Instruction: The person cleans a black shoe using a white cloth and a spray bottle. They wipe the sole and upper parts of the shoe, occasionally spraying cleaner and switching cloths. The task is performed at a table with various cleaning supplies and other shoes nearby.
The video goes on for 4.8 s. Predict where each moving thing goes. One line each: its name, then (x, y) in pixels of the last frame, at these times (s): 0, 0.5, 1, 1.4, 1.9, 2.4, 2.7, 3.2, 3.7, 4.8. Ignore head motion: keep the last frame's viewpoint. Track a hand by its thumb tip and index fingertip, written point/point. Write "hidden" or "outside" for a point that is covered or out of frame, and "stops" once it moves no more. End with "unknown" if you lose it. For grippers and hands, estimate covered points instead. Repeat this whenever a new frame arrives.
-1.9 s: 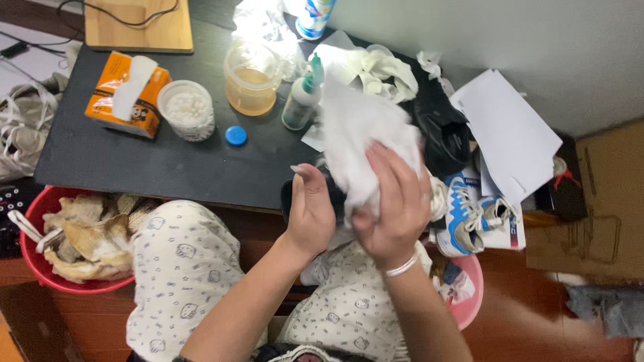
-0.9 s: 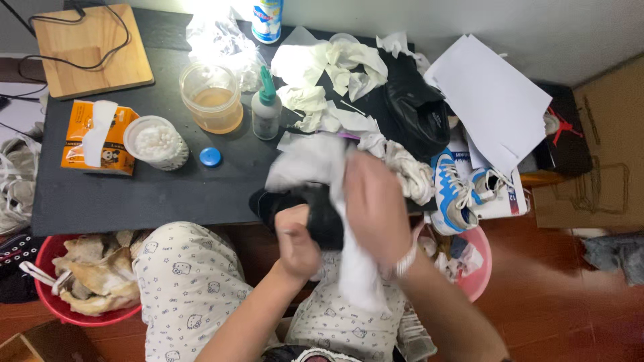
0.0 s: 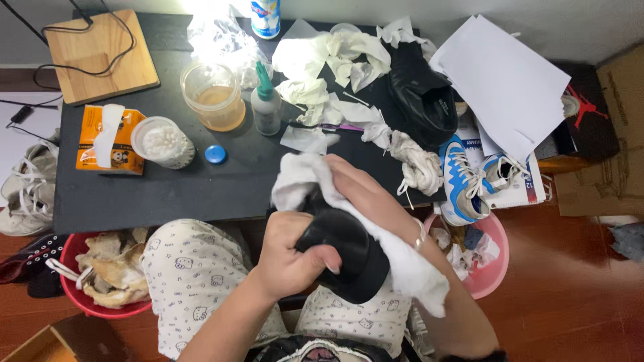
black leather loafer: (337, 246) (301, 186) (291, 215) (290, 197) (301, 218) (266, 215) (303, 228) (259, 227) (251, 219) (280, 163)
white cleaning cloth: (362, 216) (340, 208) (350, 210) (343, 177) (242, 172) (315, 201) (240, 186) (373, 198) (339, 166) (371, 161)
left hand: (342, 264)/(327, 259) (302, 177)/(303, 204) (312, 211)/(300, 232) (214, 134)/(249, 134) (209, 178)/(229, 166) (199, 186)/(233, 184) (204, 198)/(224, 190) (178, 194)/(200, 195) (158, 201)/(190, 182) (245, 211)/(251, 187)
right hand: (336, 174)/(318, 162) (304, 241)/(329, 222) (346, 186)/(329, 181) (363, 168)/(353, 157) (260, 201)/(246, 171) (330, 192)/(325, 182) (259, 219)/(243, 196) (393, 207)/(389, 203) (316, 273)/(326, 197) (344, 193)/(357, 167)

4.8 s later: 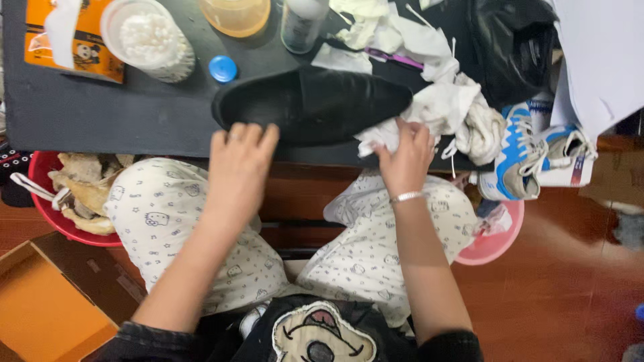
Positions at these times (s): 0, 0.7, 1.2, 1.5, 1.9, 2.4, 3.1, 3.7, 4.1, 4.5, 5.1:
black leather loafer: (312, 104) (325, 103) (336, 95) (334, 96) (345, 116) (334, 139) (358, 114) (345, 113) (351, 117) (365, 123) (362, 94)
white cleaning cloth: (423, 116) (371, 185) (242, 133) (268, 190) (237, 118) (263, 89) (272, 91) stops
white spray bottle with teal trigger: (303, 22) (303, 22) (303, 22) (303, 22) (303, 22) (303, 22) (455, 94) (419, 154) (427, 153) (425, 152) (416, 215)
left hand: (257, 160)/(269, 131) (301, 203)/(299, 175) (261, 157)/(258, 160) (293, 199)/(294, 203) (243, 141)/(238, 124) (268, 85)/(240, 43) (331, 203)/(320, 200) (335, 198)/(328, 186) (318, 188)/(315, 183) (327, 203)/(331, 197) (330, 154)/(322, 150)
right hand: (377, 148)/(402, 119) (368, 212)/(381, 183) (308, 152)/(340, 125) (321, 157)/(349, 125) (367, 175)/(382, 139) (337, 104)/(367, 61) (506, 44)/(497, 29) (388, 125)/(408, 137) (391, 129)/(413, 133) (381, 147)/(411, 150) (387, 166)/(398, 174)

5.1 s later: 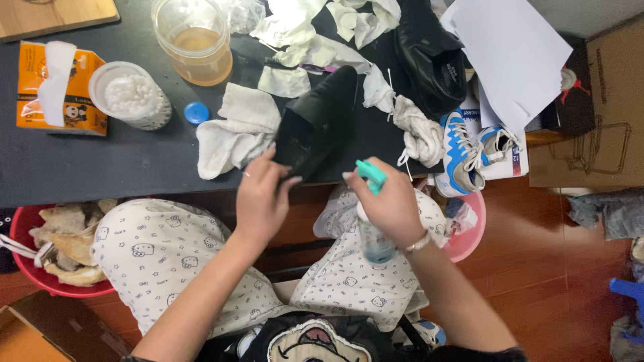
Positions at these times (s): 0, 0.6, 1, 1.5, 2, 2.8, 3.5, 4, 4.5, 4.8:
black leather loafer: (314, 123) (322, 130) (341, 124) (328, 135) (312, 141) (312, 141) (300, 146) (289, 162) (286, 171) (291, 176)
white spray bottle with teal trigger: (374, 219) (368, 192) (346, 225) (403, 150) (391, 130) (390, 120) stops
white paper tissue: (54, 82) (54, 82) (54, 82) (54, 82) (56, 73) outside (347, 134) (336, 119) (321, 162) (338, 114)
orange panda tissue pack: (62, 89) (62, 89) (62, 89) (62, 89) (72, 91) (52, 113) stops
left hand: (292, 177)/(284, 174) (296, 153)/(283, 154) (337, 142)/(313, 149) (294, 188)/(283, 186) (35, 90)/(9, 82) outside (266, 211)/(253, 199) (271, 157)/(282, 175) (259, 136)/(264, 150) (259, 146)/(267, 162)
right hand: (340, 180)/(353, 185) (354, 144)/(358, 159) (311, 220)/(339, 211) (408, 112)/(417, 117) (404, 121)/(452, 104) (387, 172)/(410, 147) (360, 152)/(359, 126) (341, 146)/(333, 121) (317, 186)/(309, 162) (325, 163)/(308, 135)

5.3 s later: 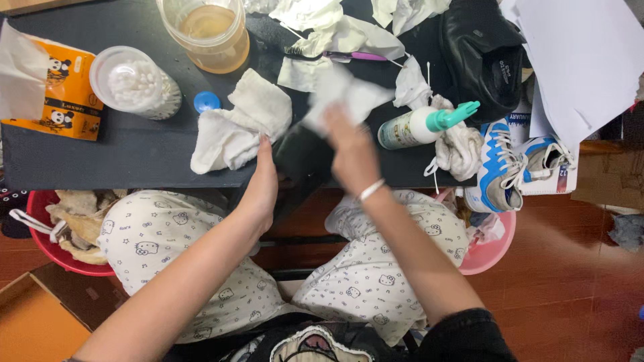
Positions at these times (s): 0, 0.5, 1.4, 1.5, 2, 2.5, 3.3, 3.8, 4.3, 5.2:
black leather loafer: (300, 161) (305, 146) (328, 206) (323, 207) (314, 200) (285, 172) (316, 189) (311, 203) (290, 159) (279, 181)
white paper tissue: (344, 99) (291, 238) (378, 169) (373, 167) (363, 187) (312, 208) (353, 280) (386, 154) (502, 85) (330, 118)
left hand: (263, 139)/(284, 147) (263, 123)/(300, 130) (240, 218)/(321, 202) (239, 220)/(325, 203) (302, 277)/(322, 218) (177, 243)/(287, 197) (217, 209)/(304, 206) (263, 226)/(306, 205) (330, 259)/(303, 190) (330, 206)/(313, 166)
right hand: (333, 147)/(315, 122) (317, 241)/(305, 227) (415, 189)/(408, 166) (385, 203)/(373, 177) (352, 211)/(354, 184) (337, 206)/(327, 180) (364, 247)/(346, 238) (407, 174)/(396, 135) (482, 117)/(463, 99) (356, 138)/(350, 115)

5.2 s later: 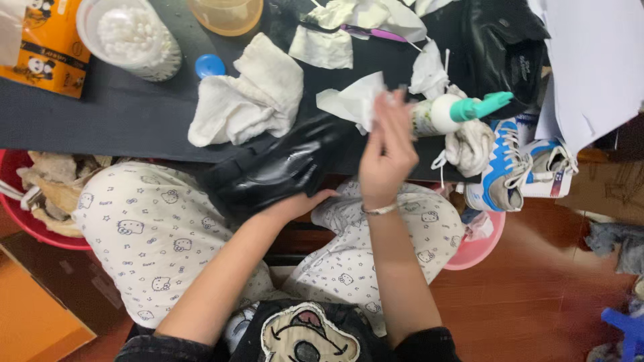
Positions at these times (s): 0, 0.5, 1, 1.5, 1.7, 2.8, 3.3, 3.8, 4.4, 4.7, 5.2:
black leather loafer: (282, 166) (301, 152) (281, 165) (283, 158) (277, 163) (296, 154) (307, 160) (276, 149) (267, 170) (277, 167) (279, 187)
white paper tissue: (357, 101) (262, 194) (286, 144) (345, 90) (301, 135) (314, 216) (336, 212) (348, 141) (324, 146) (355, 98) (320, 100)
left hand: (336, 195)/(321, 153) (336, 183)/(319, 149) (334, 171)/(318, 144) (326, 164)/(313, 143) (323, 160)/(313, 141) (274, 178)/(295, 174) (323, 194)/(293, 165) (267, 121)/(255, 110) (270, 130)/(259, 126) (273, 135)/(261, 130) (279, 147)/(268, 142)
right hand: (379, 125)/(376, 100) (295, 192)/(276, 176) (312, 163)/(296, 150) (355, 114)/(334, 94) (333, 138)/(312, 124) (323, 227)/(315, 217) (357, 217)/(351, 205) (373, 157)/(379, 131) (335, 162)/(315, 145) (371, 128)/(359, 105) (350, 121)/(324, 101)

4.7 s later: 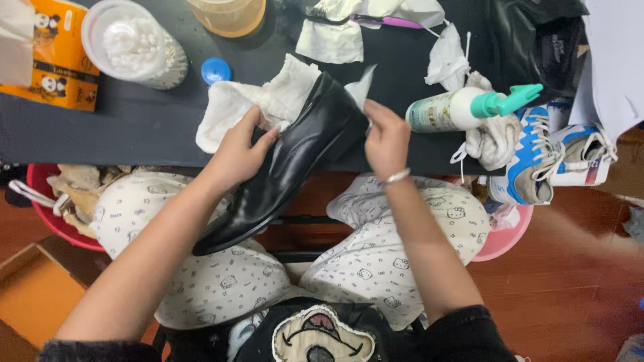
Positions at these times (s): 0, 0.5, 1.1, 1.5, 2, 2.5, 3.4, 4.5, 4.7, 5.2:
black leather loafer: (282, 166) (284, 188) (321, 170) (373, 161) (333, 162) (308, 205) (294, 213) (332, 126) (333, 147) (322, 156)
white paper tissue: (359, 90) (320, 95) (408, 95) (483, 206) (411, 225) (339, 302) (330, 202) (338, 167) (373, 84) (356, 108)
left hand: (275, 134)/(264, 129) (282, 146)/(270, 141) (301, 157)/(291, 149) (327, 151)/(297, 152) (325, 218)/(312, 217) (277, 261)/(311, 233) (263, 287)/(281, 234) (315, 168)/(318, 161) (322, 175)/(318, 180) (314, 179)/(311, 181)
right hand: (378, 121)/(364, 98) (353, 116)/(324, 97) (412, 121)/(402, 97) (444, 201)/(450, 171) (391, 216)/(401, 195) (324, 331)/(329, 327) (348, 221)/(333, 205) (366, 175)/(348, 159) (396, 117)/(379, 89) (361, 141)/(343, 116)

